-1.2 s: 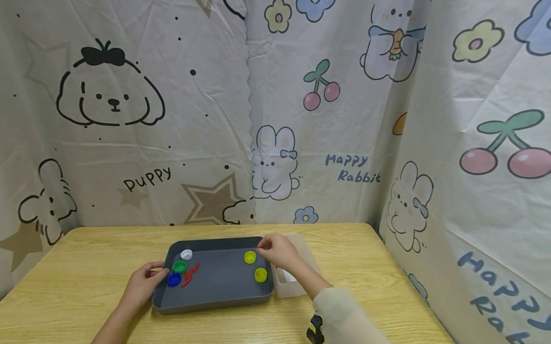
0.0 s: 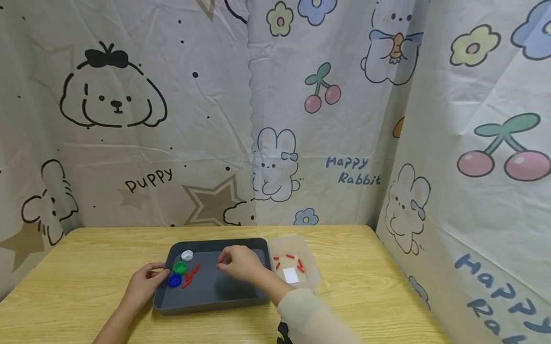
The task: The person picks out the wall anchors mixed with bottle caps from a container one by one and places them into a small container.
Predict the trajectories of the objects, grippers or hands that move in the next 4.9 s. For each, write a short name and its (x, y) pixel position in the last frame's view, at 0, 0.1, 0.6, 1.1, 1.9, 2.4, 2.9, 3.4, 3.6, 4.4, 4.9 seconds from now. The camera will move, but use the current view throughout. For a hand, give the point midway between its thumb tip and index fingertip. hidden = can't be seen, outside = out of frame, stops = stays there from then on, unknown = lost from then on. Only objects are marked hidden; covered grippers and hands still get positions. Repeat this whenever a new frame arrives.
red wall anchor: (187, 284) (187, 284) (187, 284) (187, 284) (186, 284) (186, 284) (186, 285) (186, 285) (187, 284) (194, 280) (202, 276)
right hand: (220, 263) (216, 265) (198, 277) (192, 280) (190, 280) (187, 282) (191, 283) (191, 282) (193, 282) (200, 278) (206, 274)

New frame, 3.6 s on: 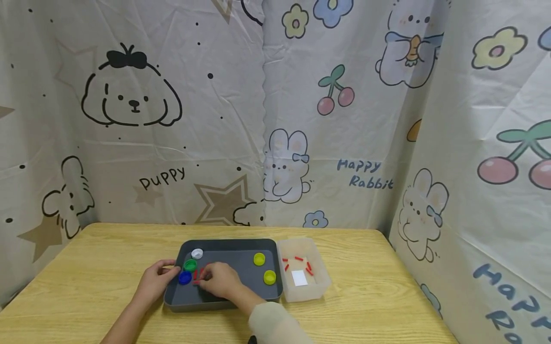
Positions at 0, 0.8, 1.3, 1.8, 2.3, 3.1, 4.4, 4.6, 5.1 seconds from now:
red wall anchor: (197, 282) (204, 278) (212, 274) (218, 272) (222, 270) (233, 264) (260, 258) (264, 257) (275, 258)
right hand: (203, 280) (210, 276) (216, 273) (222, 270) (225, 268) (235, 263) (262, 258) (266, 257) (276, 257)

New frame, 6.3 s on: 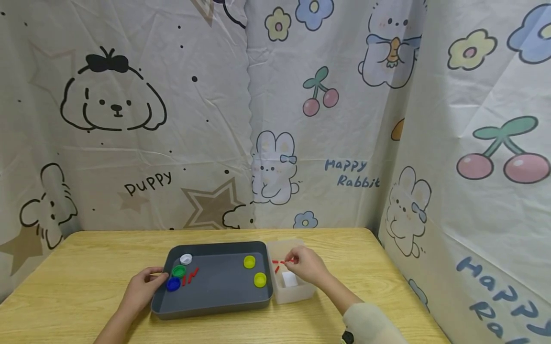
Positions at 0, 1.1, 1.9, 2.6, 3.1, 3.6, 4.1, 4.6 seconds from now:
red wall anchor: (285, 262) (280, 286) stops
right hand: (286, 261) (286, 258) (267, 253) (242, 258) (228, 264) (214, 269) (200, 276) (195, 276)

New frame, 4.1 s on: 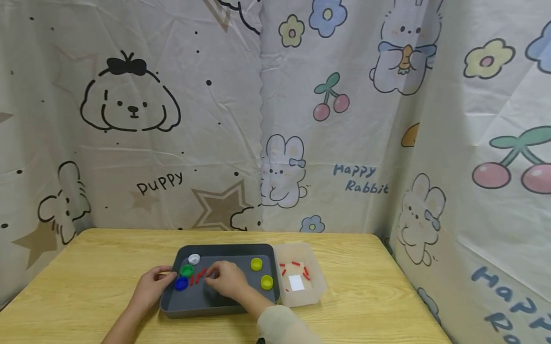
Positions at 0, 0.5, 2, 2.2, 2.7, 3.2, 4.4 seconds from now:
red wall anchor: (197, 279) (198, 279) (200, 275) (203, 273) (215, 268) (225, 268) (248, 260)
right hand: (208, 276) (203, 276) (202, 272) (205, 270) (216, 266) (226, 267) (248, 259)

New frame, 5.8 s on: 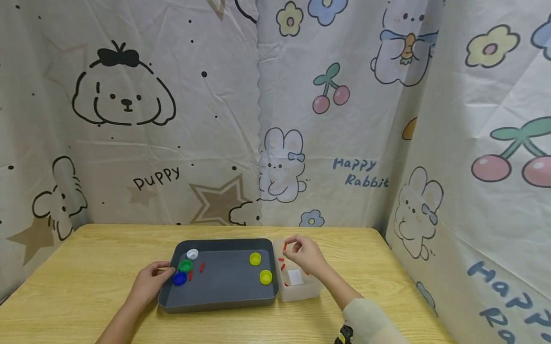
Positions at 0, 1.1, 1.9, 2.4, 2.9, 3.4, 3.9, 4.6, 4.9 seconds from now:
red wall anchor: (284, 247) (296, 251) (290, 260) (283, 271) stops
right hand: (283, 246) (294, 250) (289, 258) (289, 258) (286, 256) (275, 250) (258, 248) (229, 254) (216, 259)

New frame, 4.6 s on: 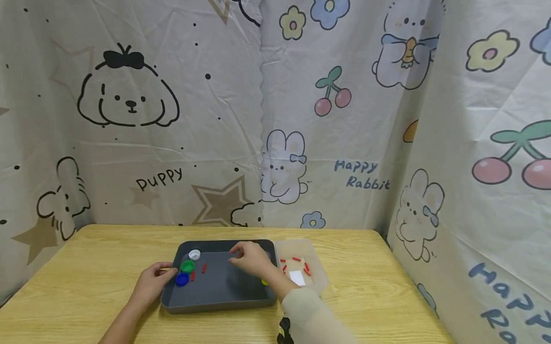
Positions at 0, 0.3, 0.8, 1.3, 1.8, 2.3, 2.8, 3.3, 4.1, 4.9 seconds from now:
red wall anchor: (204, 269) (204, 269) (204, 269) (203, 268) (204, 269) (205, 267) (208, 266) (213, 263) (224, 258) (240, 251)
right hand: (231, 255) (218, 260) (207, 266) (204, 266) (204, 267) (206, 267) (209, 266) (213, 263) (224, 258) (239, 251)

